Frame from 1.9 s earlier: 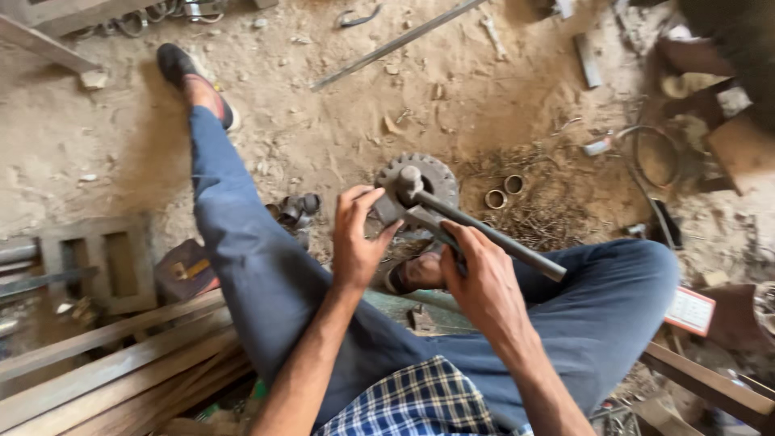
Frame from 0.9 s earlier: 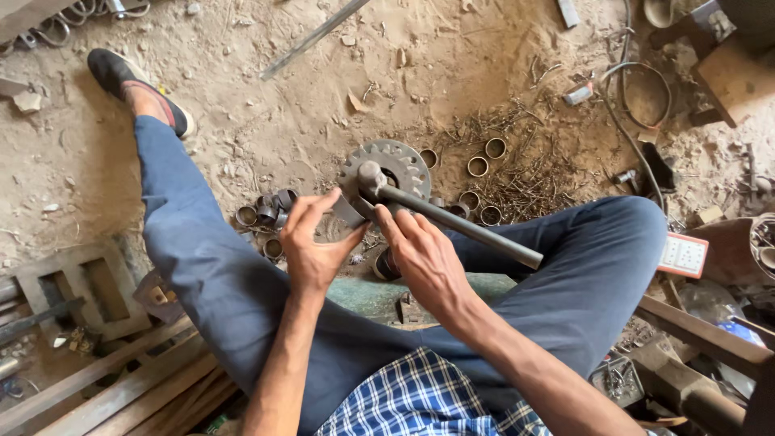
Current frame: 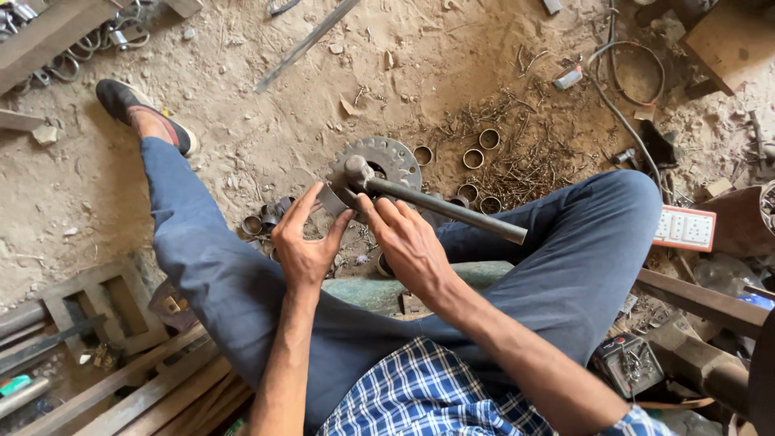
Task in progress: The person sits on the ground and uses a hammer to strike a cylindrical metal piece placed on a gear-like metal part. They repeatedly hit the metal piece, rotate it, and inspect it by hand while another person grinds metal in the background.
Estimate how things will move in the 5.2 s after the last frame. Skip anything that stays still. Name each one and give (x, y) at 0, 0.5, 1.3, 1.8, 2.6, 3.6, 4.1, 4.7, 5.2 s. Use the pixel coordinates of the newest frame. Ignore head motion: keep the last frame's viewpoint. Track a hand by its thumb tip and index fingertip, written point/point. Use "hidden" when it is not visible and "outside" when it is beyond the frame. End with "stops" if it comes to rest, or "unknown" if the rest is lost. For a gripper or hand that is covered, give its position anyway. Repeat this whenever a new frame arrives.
short cylindrical metal ring: (333, 201) (335, 203) (327, 199) (331, 198) (324, 199) (332, 202) (317, 199) (323, 197) (328, 198)

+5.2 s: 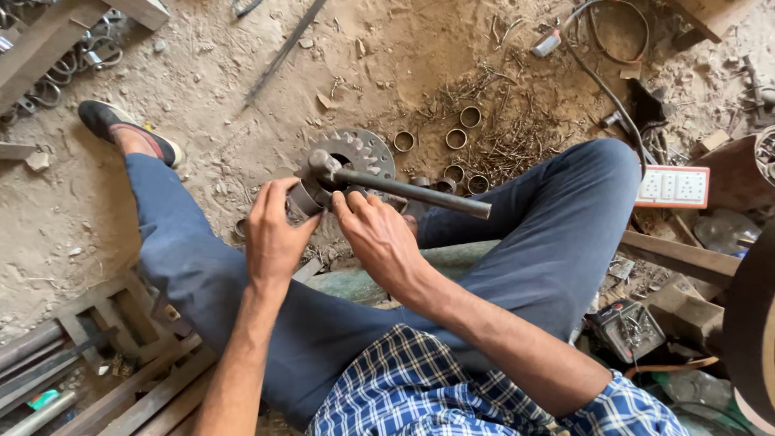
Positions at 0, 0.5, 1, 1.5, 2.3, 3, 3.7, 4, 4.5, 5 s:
short cylindrical metal ring: (306, 199) (303, 197) (292, 201) (300, 198) (294, 198) (306, 226) (315, 225) (309, 221) (315, 222) (338, 250)
flat steel scraper blade: (325, 197) (321, 195) (318, 198) (322, 197) (317, 196) (364, 214) (354, 209) (353, 208) (356, 210) (343, 204)
left hand: (319, 212)/(295, 178) (319, 208)/(297, 178) (314, 210)/(284, 187) (315, 210)/(291, 175) (317, 205)/(290, 180) (315, 247)/(291, 205) (331, 244)/(312, 207) (326, 240)/(302, 203) (324, 243)/(307, 205) (353, 279)/(336, 228)
right hand: (365, 230)/(342, 188) (357, 223)/(334, 184) (358, 224)/(336, 188) (356, 224)/(336, 187) (352, 221)/(334, 186) (382, 239)/(367, 211) (364, 229)/(361, 208) (367, 238)/(360, 207) (369, 244)/(356, 205) (350, 248)/(352, 232)

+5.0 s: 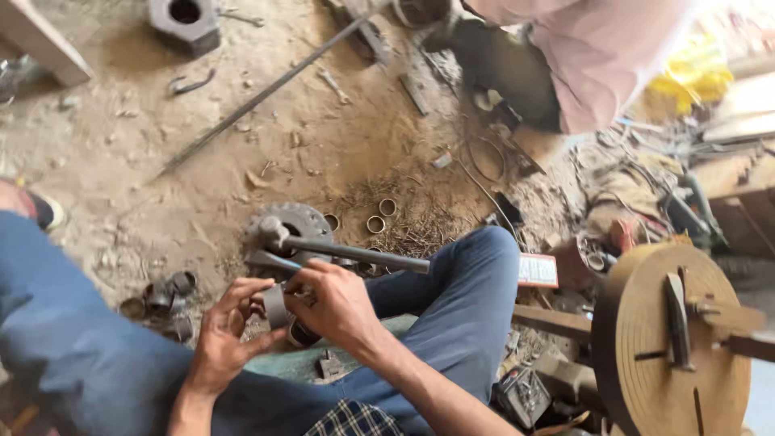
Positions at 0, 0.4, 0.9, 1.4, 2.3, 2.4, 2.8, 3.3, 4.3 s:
short cylindrical metal ring: (276, 306) (286, 325) (295, 325) (298, 328) (305, 317) (304, 319) (302, 324) (300, 326) (264, 310)
left hand: (286, 339)/(275, 286) (293, 355)/(283, 300) (309, 348)/(291, 306) (315, 341)/(292, 304) (298, 318)/(296, 317) (301, 320)/(299, 315) (304, 318)/(307, 310) (302, 323)/(306, 316) (243, 315)/(260, 291)
right hand: (290, 303)/(293, 288) (297, 313)/(299, 304) (323, 318)/(326, 314) (323, 317)/(315, 309) (307, 337)/(314, 315) (302, 343)/(309, 321) (297, 351)/(303, 331) (308, 352)/(302, 337) (296, 290)/(299, 260)

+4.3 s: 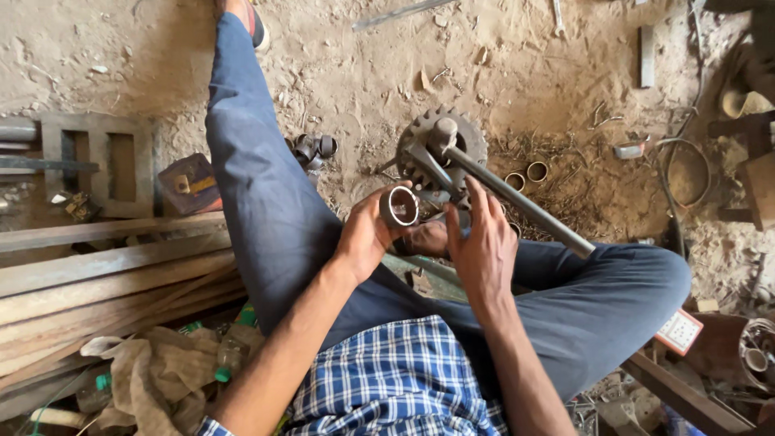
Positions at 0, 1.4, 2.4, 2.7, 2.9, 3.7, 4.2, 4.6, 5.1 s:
short cylindrical metal ring: (401, 207) (374, 212) (401, 147) (404, 151) (404, 150) (389, 149) (393, 144) (387, 142) (399, 146)
metal-handled hammer: (509, 194) (509, 194) (466, 172) (517, 168) (510, 167) (487, 180) (467, 193) (468, 197) (481, 185)
left hand: (382, 201)/(405, 188) (348, 212)/(387, 180) (421, 168)/(399, 123) (424, 168)/(398, 129) (424, 168)/(399, 127) (413, 162)/(385, 124) (410, 163)/(380, 130) (410, 159)/(381, 120) (413, 166)/(392, 125)
right hand: (449, 207)/(469, 179) (390, 282)/(386, 249) (470, 200)/(482, 180) (499, 215)/(509, 194) (488, 214)/(502, 188) (477, 223)/(488, 198) (465, 234)/(475, 205) (466, 240)/(474, 210) (466, 227)/(479, 185)

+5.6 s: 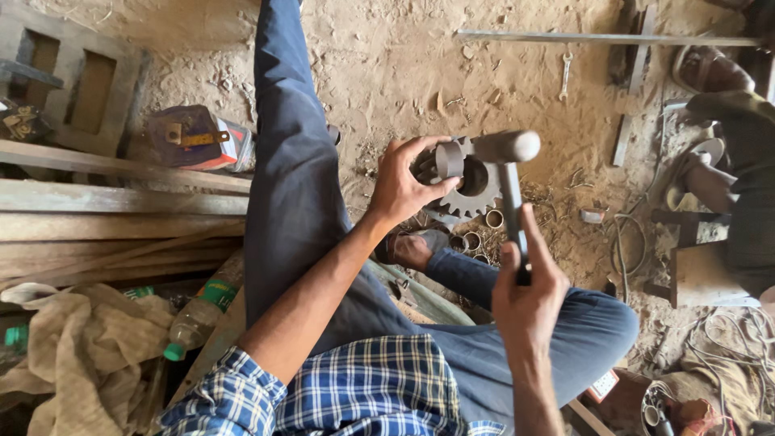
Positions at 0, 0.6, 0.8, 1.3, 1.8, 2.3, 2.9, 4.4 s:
metal-handled hammer: (512, 202) (496, 199) (500, 201) (491, 203) (495, 193) (487, 200) (493, 214) (482, 232)
left hand: (455, 183)/(448, 140) (452, 179)/(445, 136) (450, 177)/(441, 132) (459, 179)/(443, 132) (460, 180)/(443, 135) (458, 185)/(440, 138) (457, 187)/(444, 142) (449, 172)/(433, 127)
right hand: (509, 244)/(530, 209) (499, 239)/(519, 201) (497, 245)/(515, 209) (493, 242)/(507, 203) (496, 234)/(514, 193) (491, 241)/(504, 201) (495, 252)/(511, 213) (478, 268)/(493, 231)

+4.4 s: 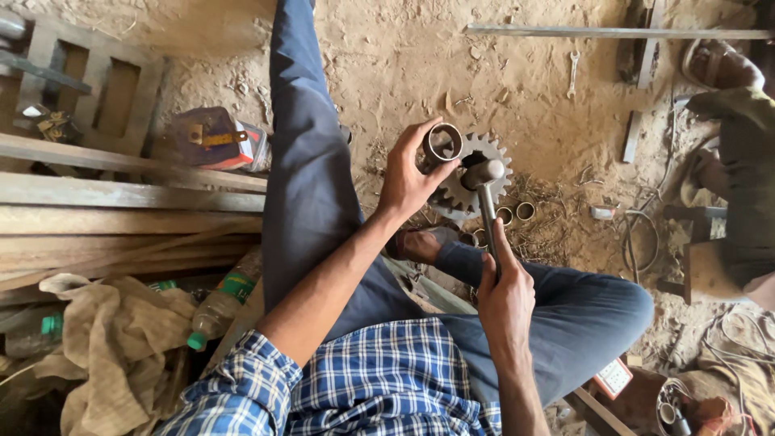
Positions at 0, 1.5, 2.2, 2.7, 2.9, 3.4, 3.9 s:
short cylindrical metal ring: (443, 143) (463, 148) (447, 145) (433, 141) (440, 144) (459, 151) (462, 148)
metal-handled hammer: (489, 218) (530, 187) (501, 177) (496, 182) (503, 174) (500, 178) (518, 172)
left hand: (456, 161)/(440, 117) (471, 171)/(462, 124) (454, 169)/(447, 121) (446, 160)/(433, 121) (453, 169)/(436, 128) (469, 173)/(458, 128) (467, 174)/(458, 128)
right hand: (486, 253)/(501, 217) (525, 226)/(546, 186) (499, 235)/(521, 186) (497, 239)/(517, 191) (505, 241)/(521, 187) (506, 229)/(520, 187) (517, 222)/(537, 180)

